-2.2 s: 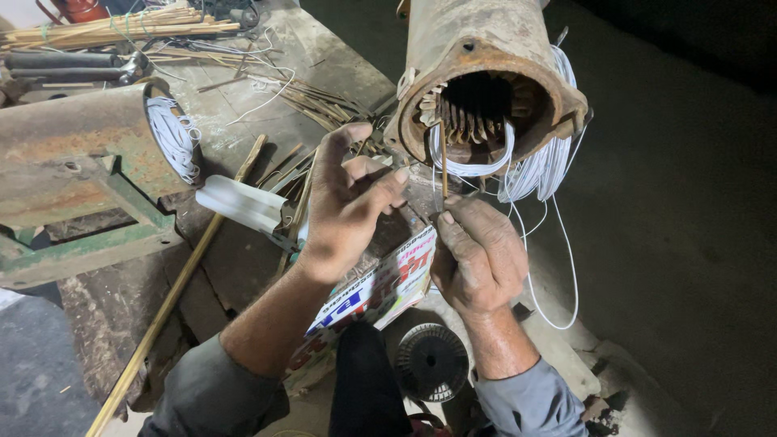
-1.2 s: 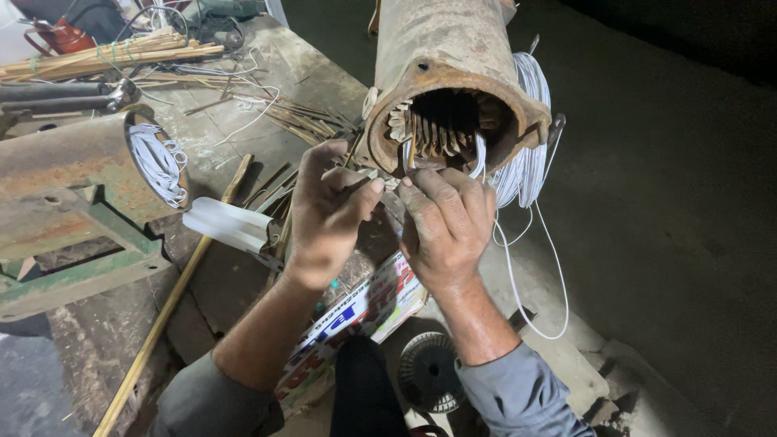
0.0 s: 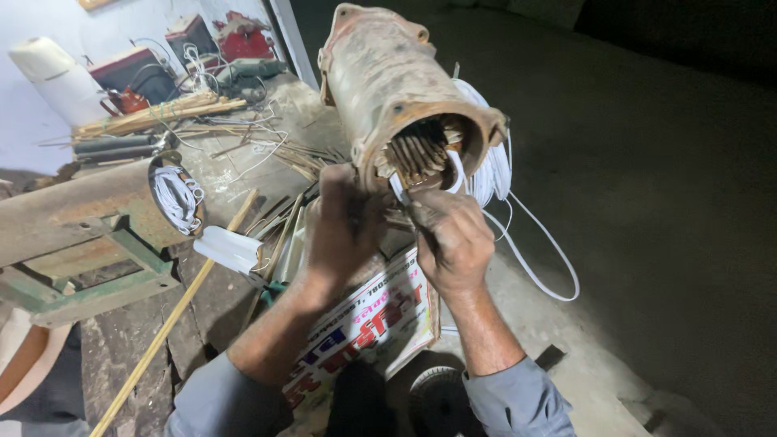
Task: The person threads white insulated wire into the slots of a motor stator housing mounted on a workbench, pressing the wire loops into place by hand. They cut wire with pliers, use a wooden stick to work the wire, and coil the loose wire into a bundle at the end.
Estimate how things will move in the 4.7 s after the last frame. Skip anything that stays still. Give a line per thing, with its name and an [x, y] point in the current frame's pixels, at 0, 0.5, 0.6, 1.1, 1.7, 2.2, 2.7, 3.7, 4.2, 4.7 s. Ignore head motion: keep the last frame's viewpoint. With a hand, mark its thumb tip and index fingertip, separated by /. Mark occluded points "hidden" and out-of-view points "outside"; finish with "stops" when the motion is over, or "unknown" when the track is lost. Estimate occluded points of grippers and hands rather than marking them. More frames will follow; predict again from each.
left hand: [380, 194]/[356, 186] [374, 201]/[362, 188] [376, 201]/[362, 187] [369, 202]/[355, 185] [377, 201]/[359, 184] [376, 202]/[358, 186] [254, 191]/[254, 192] [284, 237]/[274, 224] [287, 220]/[281, 207] [271, 243]/[263, 222]
right hand: [413, 212]/[419, 211] [418, 205]/[417, 202] [416, 204]/[412, 197] [404, 202]/[411, 183] [387, 221]/[402, 185] [394, 214]/[400, 174] [446, 287]/[467, 260] [511, 418]/[514, 405] [491, 425]/[495, 410] outside/[492, 424]

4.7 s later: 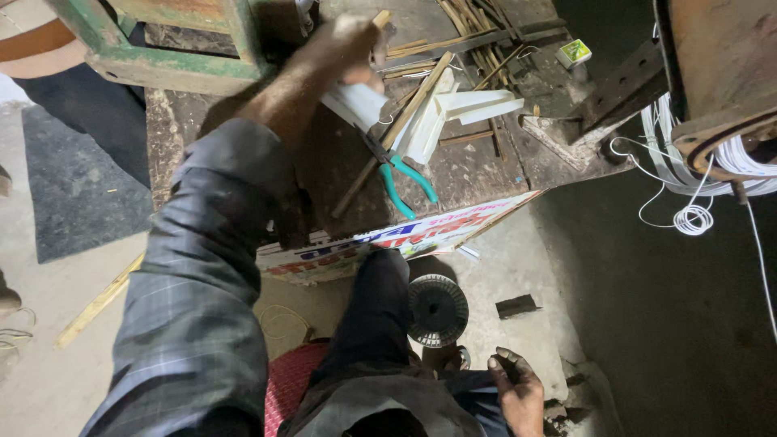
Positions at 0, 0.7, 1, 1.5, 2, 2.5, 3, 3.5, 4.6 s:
short thin wooden stick: hidden hidden hidden hidden [521, 43] [617, 176] [644, 210] hidden outside
left hand: [377, 90]/[375, 59] [381, 94]/[376, 90] [384, 90]/[371, 79] [364, 91]/[377, 94] [492, 70]/[493, 34] [620, 215]/[631, 108] [662, 225]/[684, 133] [605, 255]/outside outside
right hand: [492, 364]/[498, 353] [489, 351]/[495, 341] [507, 325]/[511, 315] [513, 304]/[523, 293] [534, 270]/[544, 263] [587, 237]/[614, 240] [625, 260]/[653, 250] [658, 299]/[682, 285] outside

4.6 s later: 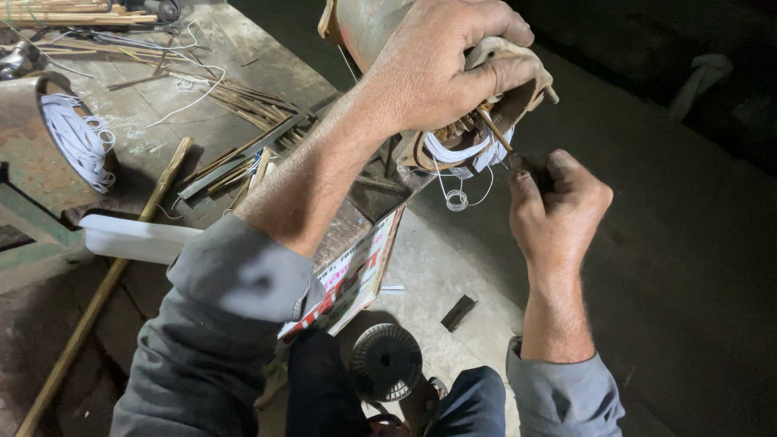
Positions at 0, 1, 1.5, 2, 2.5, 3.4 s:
rusty motor stator housing: [449, 63] [449, 63] [449, 63] [449, 63] [449, 63] [435, 78]
coil of white insulated wire: [488, 152] [488, 152] [488, 152] [488, 152] [488, 152] [503, 142]
left hand: [532, 66]/[522, 40] [526, 65]/[522, 40] [529, 69]/[530, 43] [523, 61]/[520, 40] [486, 90]/[498, 33] [440, 90]/[471, 47]
right hand: [525, 170]/[528, 176] [490, 131]/[555, 60] [473, 108]/[529, 63] [483, 111]/[522, 59] [483, 166]/[476, 142] [453, 188]/[455, 162]

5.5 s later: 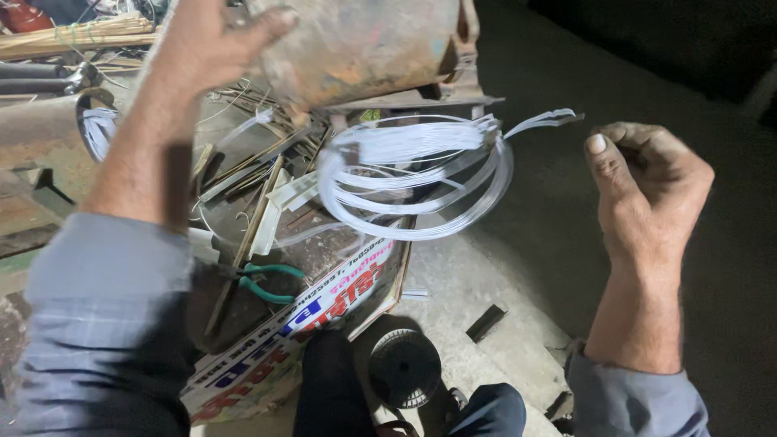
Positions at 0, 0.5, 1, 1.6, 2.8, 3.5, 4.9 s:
rusty motor stator housing: [364, 42] [386, 38] [408, 33] [414, 21] [413, 33] stops
coil of white insulated wire: [413, 170] [371, 162] [334, 154] [325, 158] [329, 138] stops
right hand: [592, 134]/[598, 137] [530, 104]/[547, 82] [477, 113]/[484, 101] [424, 124]/[425, 70] [434, 146]/[436, 116] [407, 269]/[410, 251] [397, 292]/[394, 265]

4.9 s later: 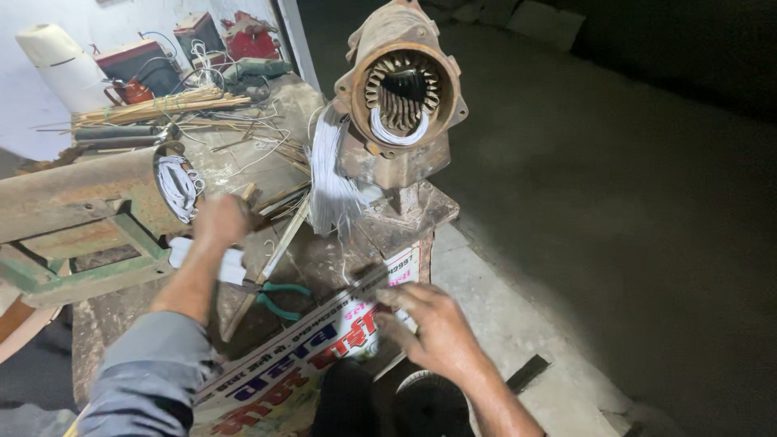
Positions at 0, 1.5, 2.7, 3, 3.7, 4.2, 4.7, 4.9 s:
short thin wooden stick: hidden [353, 179] [387, 113] [386, 111] hidden hidden hidden hidden
left hand: [261, 216]/[241, 214] [376, 213]/[364, 173] [378, 118]/[347, 94] [380, 119]/[349, 96] [370, 126]/[350, 92] [380, 115]/[350, 98] [372, 116]/[326, 82] [374, 116]/[319, 82]
right hand: [379, 320]/[377, 294] [368, 221]/[355, 187] [402, 113]/[407, 113] [402, 108]/[405, 114] [381, 115]/[390, 113] [388, 171]/[394, 133] [383, 172]/[390, 139] [386, 170]/[390, 139]

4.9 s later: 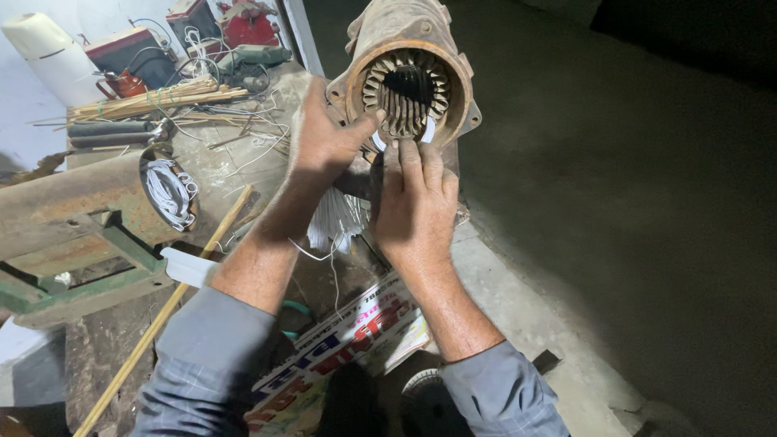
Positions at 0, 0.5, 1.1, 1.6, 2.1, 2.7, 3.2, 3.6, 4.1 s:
short thin wooden stick: hidden hidden hidden hidden [406, 113] [403, 106] [400, 101] [403, 97] [399, 119]
left hand: [379, 114]/[317, 76] [368, 103]/[348, 92] [353, 101]/[351, 91] [351, 100]/[350, 91] [352, 104]/[353, 94] [358, 107]/[350, 91] [349, 105]/[349, 94] [346, 109]/[347, 92] [345, 110]/[348, 94]
right hand: [391, 180]/[396, 146] [393, 113]/[397, 97] [380, 113]/[408, 106] [403, 138]/[420, 129] [428, 122]/[425, 104] [429, 110]/[420, 88] [420, 112]/[413, 96] [428, 110]/[424, 97] [422, 124]/[423, 112]

